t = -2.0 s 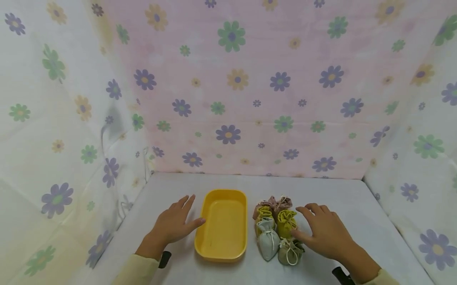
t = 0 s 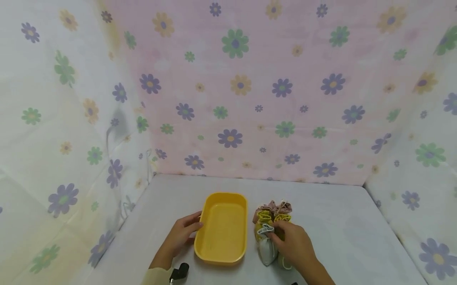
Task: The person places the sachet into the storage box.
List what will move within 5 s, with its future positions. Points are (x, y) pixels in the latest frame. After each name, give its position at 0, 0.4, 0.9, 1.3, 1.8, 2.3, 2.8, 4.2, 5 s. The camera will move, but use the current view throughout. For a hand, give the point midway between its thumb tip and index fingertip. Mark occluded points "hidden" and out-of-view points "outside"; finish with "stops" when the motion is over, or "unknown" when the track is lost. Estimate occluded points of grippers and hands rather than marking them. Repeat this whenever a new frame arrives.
pale gray sachet: (267, 247) (268, 248) (267, 247) (264, 243) (259, 237) (255, 230) (245, 222) (221, 211) (217, 210)
right hand: (264, 232) (266, 235) (266, 234) (265, 231) (261, 223) (256, 215) (245, 209) (219, 198) (215, 200)

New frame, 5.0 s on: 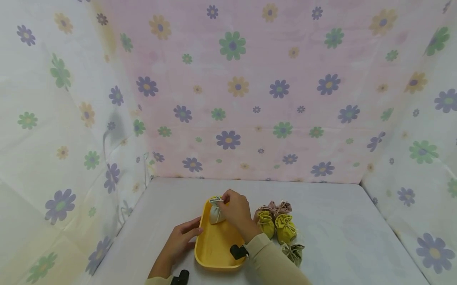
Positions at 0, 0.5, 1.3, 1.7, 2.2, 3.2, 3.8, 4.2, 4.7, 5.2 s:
olive gray sachet: (293, 253) (293, 253) (293, 253) (293, 253) (293, 253) (293, 253) (294, 254) (292, 255) (288, 250) (286, 247)
left hand: (199, 222) (198, 222) (199, 222) (199, 222) (198, 215) (202, 211) stops
right hand: (215, 202) (215, 202) (221, 204) (226, 206) (249, 215) (280, 234) (283, 246) (281, 242) (277, 237) (276, 234)

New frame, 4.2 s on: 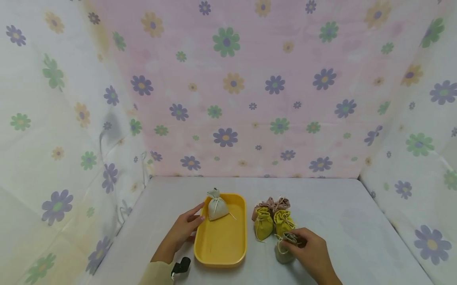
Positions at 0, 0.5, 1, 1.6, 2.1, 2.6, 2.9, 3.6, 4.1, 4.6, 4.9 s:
olive gray sachet: (285, 249) (281, 245) (278, 243) (273, 240) (269, 236) (264, 232) (260, 229) (254, 224) (247, 218) (242, 213) (238, 210)
right hand: (279, 238) (275, 233) (274, 230) (269, 228) (265, 226) (262, 220) (259, 217) (252, 209) (244, 203) (238, 199) (233, 196)

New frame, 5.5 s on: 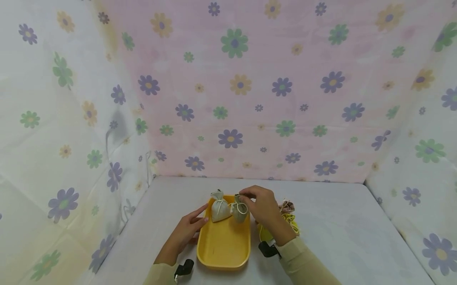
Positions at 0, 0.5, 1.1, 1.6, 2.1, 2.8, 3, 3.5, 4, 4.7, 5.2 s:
right hand: (235, 196) (234, 196) (233, 198) (232, 200) (236, 199) (253, 200) (256, 202) (261, 211) (262, 217) stops

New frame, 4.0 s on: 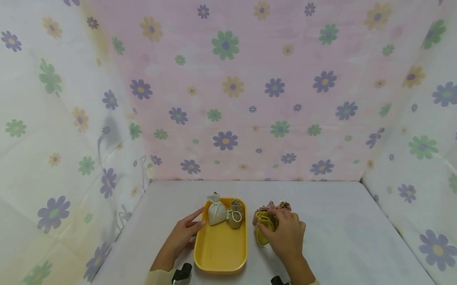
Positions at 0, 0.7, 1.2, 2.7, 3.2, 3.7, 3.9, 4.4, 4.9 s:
yellow sachet: (264, 229) (264, 230) (263, 231) (259, 226) (256, 224) (250, 221) (245, 221) (235, 221) (227, 221)
right hand: (258, 218) (259, 219) (261, 221) (260, 214) (255, 212) (250, 210) (246, 210) (233, 210) (225, 209)

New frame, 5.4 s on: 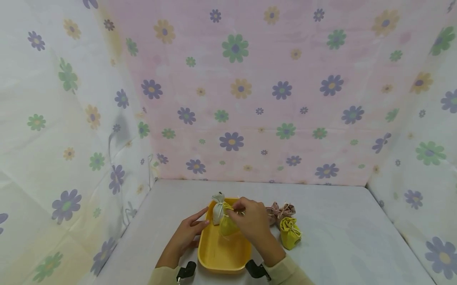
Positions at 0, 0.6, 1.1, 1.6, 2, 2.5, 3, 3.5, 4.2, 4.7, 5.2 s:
yellow sachet: (228, 223) (220, 226) stops
right hand: (224, 210) (216, 213) (216, 216) (218, 215) (222, 214) (240, 215) (262, 215) (276, 220) (281, 221) (285, 221) (287, 221)

